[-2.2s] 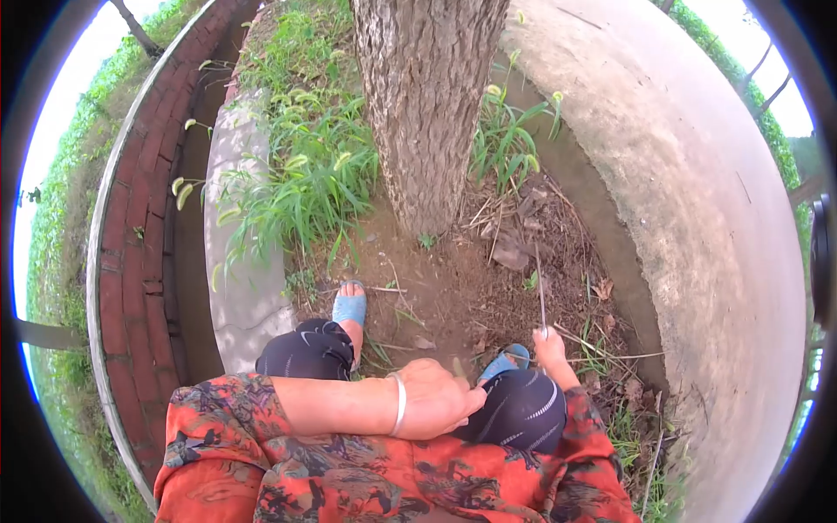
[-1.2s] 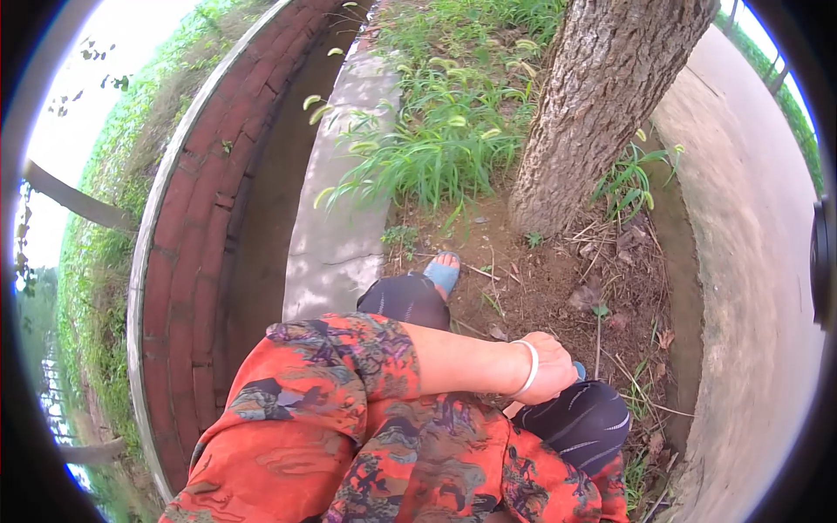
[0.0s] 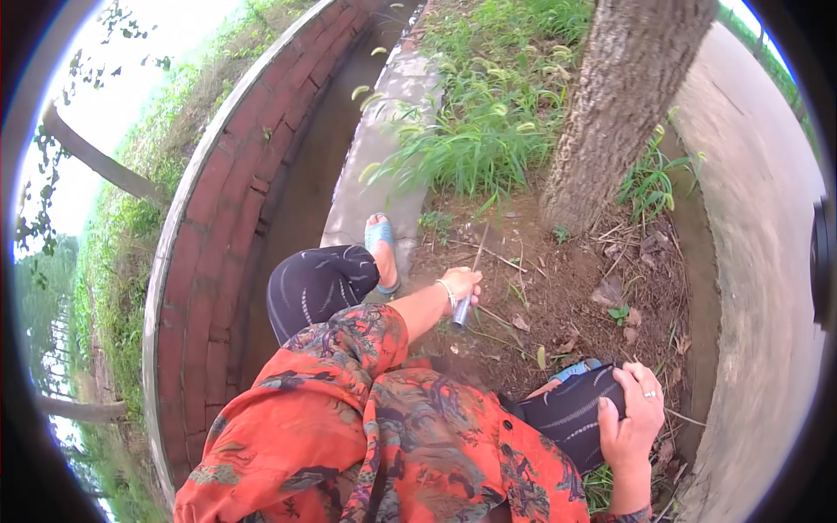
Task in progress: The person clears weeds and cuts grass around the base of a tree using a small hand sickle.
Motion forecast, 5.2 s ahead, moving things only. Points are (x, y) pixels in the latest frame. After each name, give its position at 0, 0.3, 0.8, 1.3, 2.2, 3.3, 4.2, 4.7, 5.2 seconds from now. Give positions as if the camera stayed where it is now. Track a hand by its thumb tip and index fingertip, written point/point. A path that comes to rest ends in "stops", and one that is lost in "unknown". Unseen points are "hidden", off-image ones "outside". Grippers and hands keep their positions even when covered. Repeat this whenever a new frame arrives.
small metal hand sickle: (476, 259) (452, 246) (449, 244) (452, 252) (429, 226) hidden hidden hidden hidden
clump of green foxtail grass: (468, 153) (468, 153) (468, 153) (468, 153) (468, 153) (468, 153) (462, 158) (455, 154) (452, 162)
left hand: (480, 276)/(479, 280) (451, 275)/(446, 281) (447, 269)/(442, 276) (448, 277)/(444, 287) (428, 251)/(423, 256) (419, 225)/(412, 222) (452, 197)/(448, 199) (450, 204)/(448, 203) (461, 204)/(455, 212)
right hand: (606, 400)/(625, 372) (712, 171)/(736, 142) outside outside/(730, 25) outside/(704, 2) outside/(713, 7) outside outside outside

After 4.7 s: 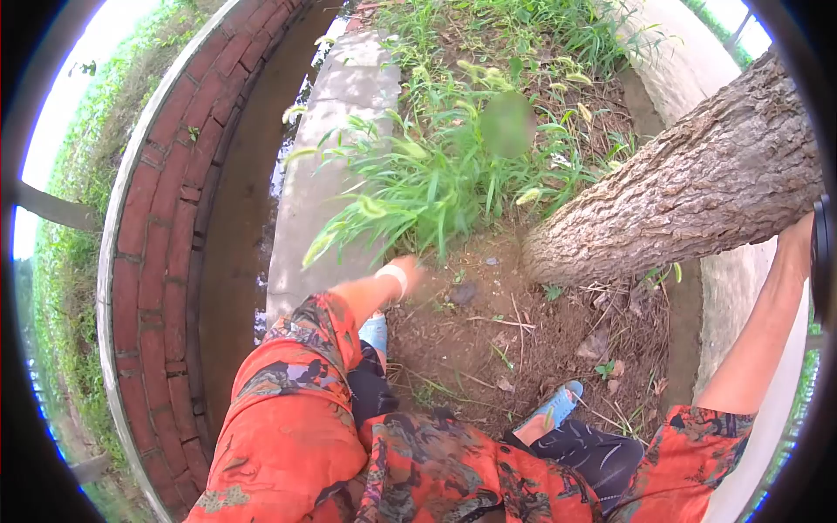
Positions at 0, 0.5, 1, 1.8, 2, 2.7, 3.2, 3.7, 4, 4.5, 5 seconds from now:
small metal hand sickle: hidden hidden hidden hidden (429, 191) hidden hidden (435, 299) (457, 365) (435, 161) (425, 188)
clump of green foxtail grass: (425, 194) (424, 210) (426, 214) (441, 218) (449, 204) (438, 198) (440, 202) (467, 235) (471, 239) (471, 239) (457, 244)
left hand: (426, 274)/(420, 267) (442, 279)/(433, 285) (414, 280)/(406, 277) (428, 273)/(419, 271) (427, 218)/(421, 221) (427, 269)/(424, 269) (430, 288)/(430, 284) (416, 323)/(413, 319) (418, 362)/(419, 355) (425, 190)/(430, 198) (416, 215)/(413, 228)

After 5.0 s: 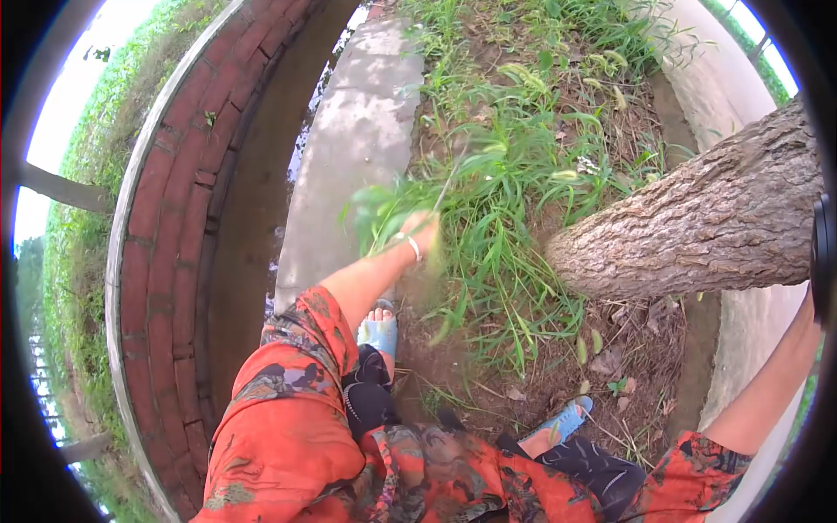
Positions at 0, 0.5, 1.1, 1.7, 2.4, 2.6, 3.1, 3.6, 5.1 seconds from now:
small metal hand sickle: (446, 187) (441, 210) (435, 237) (434, 165) (422, 257) (419, 283) (444, 188) (433, 188) (425, 280)
clump of green foxtail grass: (477, 248) (467, 241) (468, 259) (475, 262) (470, 263) (462, 268) (473, 271) (473, 272) (466, 305)
left hand: (436, 215)/(432, 229) (433, 250)/(435, 254) (427, 284)/(427, 280) (429, 195)/(423, 199) (428, 279)/(418, 281) (405, 309)/(396, 308) (434, 221)/(427, 227) (423, 220)/(421, 226) (395, 311)/(389, 305)

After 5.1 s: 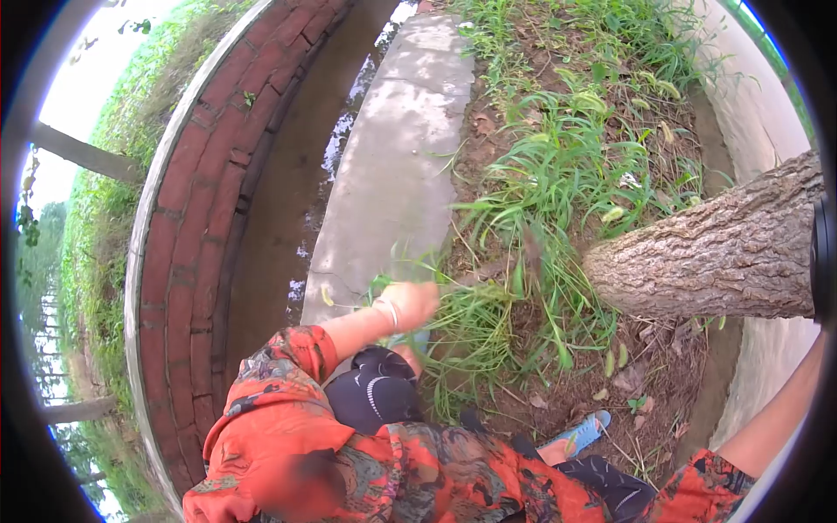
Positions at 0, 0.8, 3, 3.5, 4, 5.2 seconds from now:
small metal hand sickle: (468, 278) (395, 178) (484, 258) (491, 307) (513, 248) (508, 240)
clump of green foxtail grass: (504, 307) (492, 307) (508, 315) (503, 329) (509, 322) (510, 318)
left hand: (435, 307)/(429, 300) (389, 219)/(387, 216) (466, 289)/(460, 289) (460, 331)/(456, 326) (497, 266)/(491, 279) (492, 260)/(478, 264)

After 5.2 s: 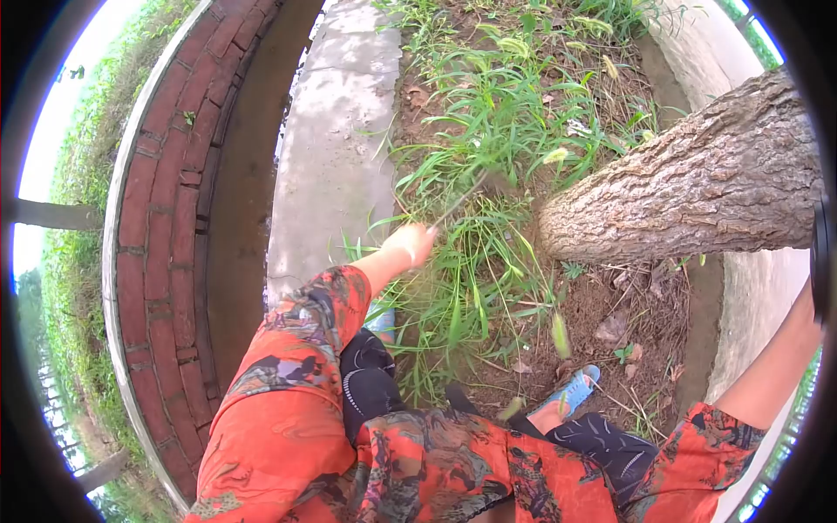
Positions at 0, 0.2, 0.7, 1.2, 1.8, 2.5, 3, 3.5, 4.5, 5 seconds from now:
small metal hand sickle: (454, 208) (449, 227) (446, 271) (435, 132) (430, 111) (440, 150) (423, 219) (445, 196) (441, 111) (441, 162)
clump of green foxtail grass: (468, 288) (466, 298) (464, 315) (467, 301) stops
left hand: (439, 232)/(427, 238) (428, 257)/(415, 264) (414, 293)/(399, 292) (436, 176)/(428, 172) (441, 154)/(435, 156) (439, 203)/(440, 194) (395, 261)/(389, 252) (437, 228)/(432, 224) (444, 168)/(435, 163) (442, 186)/(434, 183)

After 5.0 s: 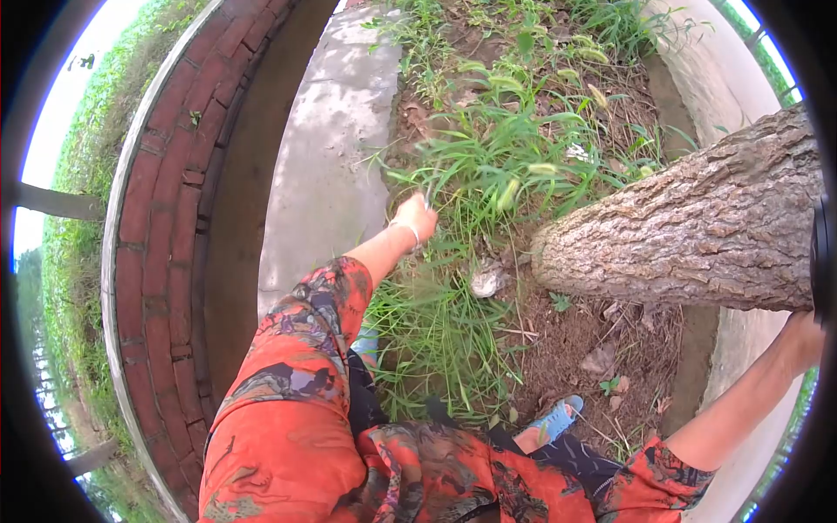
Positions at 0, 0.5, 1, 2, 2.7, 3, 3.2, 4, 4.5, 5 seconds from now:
small metal hand sickle: (430, 187) (436, 256) (480, 293) (445, 229) (448, 211) (460, 220) (462, 215) (404, 224) (450, 224) (482, 254)
left hand: (430, 212)/(422, 208) (413, 295)/(408, 292) (449, 324)/(445, 318) (430, 273)/(427, 275) (436, 232)/(427, 243) (446, 253)/(438, 255) (448, 235)/(434, 246) (384, 253)/(374, 266) (436, 254)/(430, 247) (470, 278)/(465, 274)

